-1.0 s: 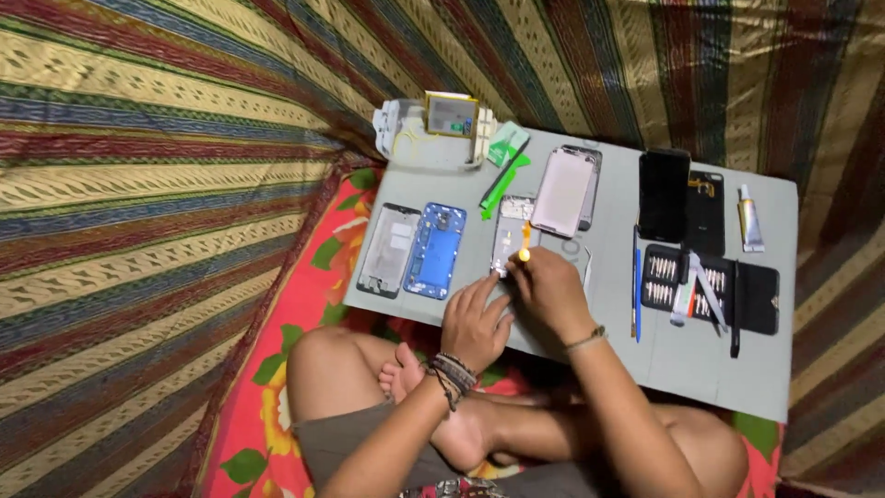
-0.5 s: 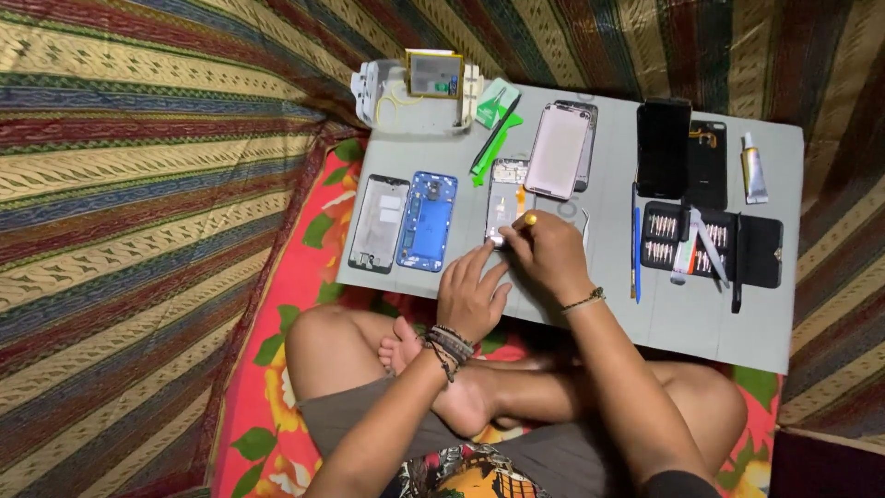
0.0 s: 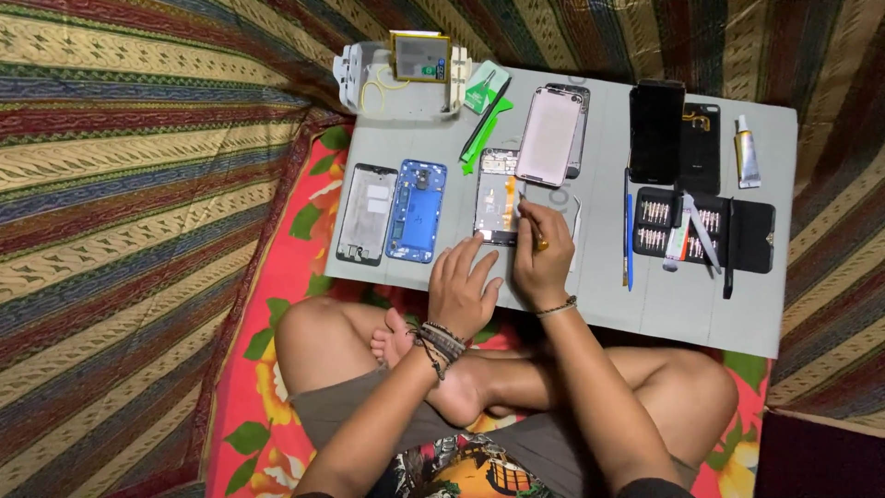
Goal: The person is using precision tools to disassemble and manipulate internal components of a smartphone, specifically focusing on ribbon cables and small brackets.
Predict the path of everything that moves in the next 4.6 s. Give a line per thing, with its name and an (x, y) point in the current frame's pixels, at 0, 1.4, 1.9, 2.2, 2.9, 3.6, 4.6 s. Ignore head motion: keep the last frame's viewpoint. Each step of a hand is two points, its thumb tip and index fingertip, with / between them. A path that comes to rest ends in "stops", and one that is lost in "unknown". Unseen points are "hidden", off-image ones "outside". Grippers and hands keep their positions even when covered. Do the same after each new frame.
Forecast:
gold precision screwdriver: (534, 228) (527, 222) (525, 222) (516, 224) (534, 207) (513, 213) (513, 213)
open phone chassis with orange ribbon cable: (498, 196) (481, 215) (481, 213) (487, 214) stops
blue phone back housing: (416, 210) (416, 210) (416, 210) (416, 210) (433, 212) (435, 202) (435, 202)
left hand: (501, 275)/(498, 250) (501, 264)/(446, 204) (502, 264)/(446, 214) (501, 267)/(459, 211) (459, 270)/(438, 234) (475, 298)/(465, 257) (525, 209)/(508, 170)
right hand: (525, 218)/(519, 205) (517, 215)/(507, 200) (517, 219)/(507, 203) (511, 220)/(503, 206) (508, 233)/(527, 201) (510, 254)/(533, 222) (544, 265)/(530, 225)

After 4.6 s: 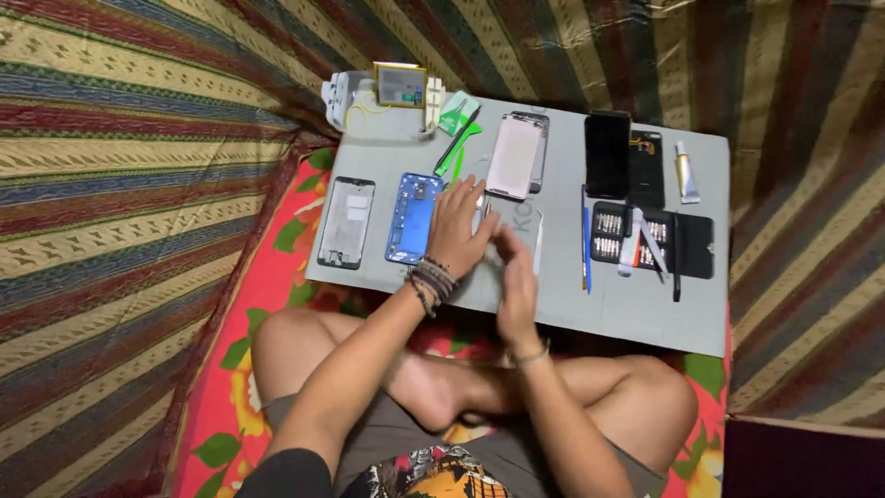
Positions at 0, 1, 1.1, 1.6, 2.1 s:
curved metal tweezers: (538, 241) (538, 241) (538, 237) (539, 221) (501, 241)
left hand: (500, 213)/(484, 179) (482, 150)/(478, 156) (465, 172)/(463, 176) (447, 212)/(447, 199) (464, 233)/(460, 219)
right hand: (516, 260)/(504, 225) (519, 199)/(510, 201) (517, 203)/(514, 203) (537, 231)/(551, 210) (501, 243)/(507, 224)

